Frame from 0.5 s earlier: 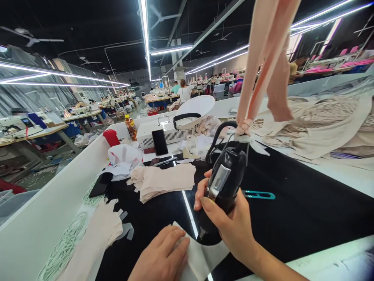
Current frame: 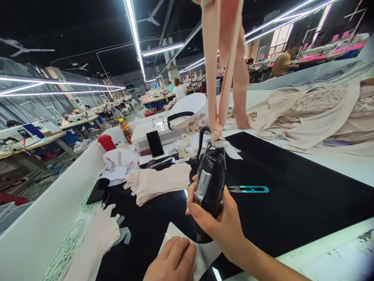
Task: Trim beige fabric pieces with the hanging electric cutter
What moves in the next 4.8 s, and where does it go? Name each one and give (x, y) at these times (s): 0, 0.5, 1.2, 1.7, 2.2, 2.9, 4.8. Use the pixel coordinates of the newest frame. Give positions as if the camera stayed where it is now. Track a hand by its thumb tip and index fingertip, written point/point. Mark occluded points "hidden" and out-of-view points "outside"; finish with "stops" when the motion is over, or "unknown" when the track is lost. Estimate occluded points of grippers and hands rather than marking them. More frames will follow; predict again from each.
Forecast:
black electric cutter: (209, 184) (200, 189) (232, 187) (238, 187) (232, 197) (226, 196) (217, 182)
beige fabric piece: (195, 254) (187, 249) (175, 247) (175, 246) (171, 249) (172, 250) (192, 255)
left hand: (190, 256)/(194, 245) (186, 255)/(195, 247) (201, 257)/(207, 248) (198, 259)/(207, 252) (198, 261)/(209, 250) (196, 260)/(209, 251) (185, 257)/(195, 248)
right hand: (185, 199)/(194, 191) (180, 205)/(190, 195) (205, 201)/(215, 190) (206, 201)/(217, 192) (211, 209)/(214, 203) (200, 207)/(210, 202) (191, 198)/(201, 188)

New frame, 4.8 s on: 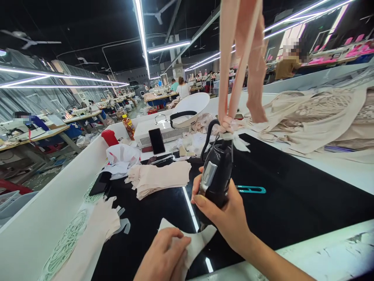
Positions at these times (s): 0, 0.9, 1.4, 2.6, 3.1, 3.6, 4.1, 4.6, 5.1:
black electric cutter: (215, 176) (225, 153) stops
beige fabric piece: (188, 247) (183, 252) (175, 252) (162, 181) (165, 176) (160, 177) (164, 176) (166, 175) (167, 175)
left hand: (181, 248)/(191, 241) (186, 225)/(179, 232) (173, 230)/(178, 230) (136, 166)/(137, 170) (143, 165)/(145, 167) (130, 176)/(130, 180) (147, 185)/(148, 180) unknown
right hand: (190, 193)/(200, 184) (202, 233)/(205, 254) (177, 236)/(172, 219) (176, 170)/(176, 169) (180, 164)/(177, 163) (177, 175)/(174, 172) (174, 186)/(170, 183) (167, 189)/(165, 187) (166, 192)/(162, 191)

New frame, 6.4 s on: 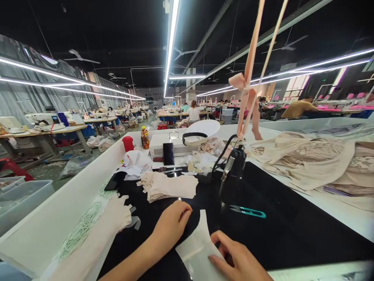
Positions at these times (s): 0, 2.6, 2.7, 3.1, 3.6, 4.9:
black electric cutter: (234, 170) (222, 177) (224, 176) (231, 173) (237, 165) (216, 182)
beige fabric piece: (199, 251) hidden (206, 249) (204, 258) (207, 266) (209, 266)
right hand: (212, 257)/(211, 254) (204, 186)/(212, 177) (206, 186)/(214, 179) (229, 196)/(235, 181) (246, 199)/(253, 182) (198, 190)/(206, 185)

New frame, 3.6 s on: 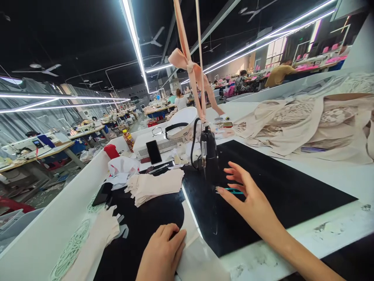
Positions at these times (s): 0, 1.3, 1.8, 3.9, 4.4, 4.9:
black electric cutter: (208, 151) (182, 177) (177, 181) (193, 163) stops
beige fabric piece: (196, 256) (198, 255) (198, 255) hidden hidden (147, 222)
right hand: (218, 184)/(227, 164) (169, 188)/(178, 181) (168, 190)/(175, 183) unknown

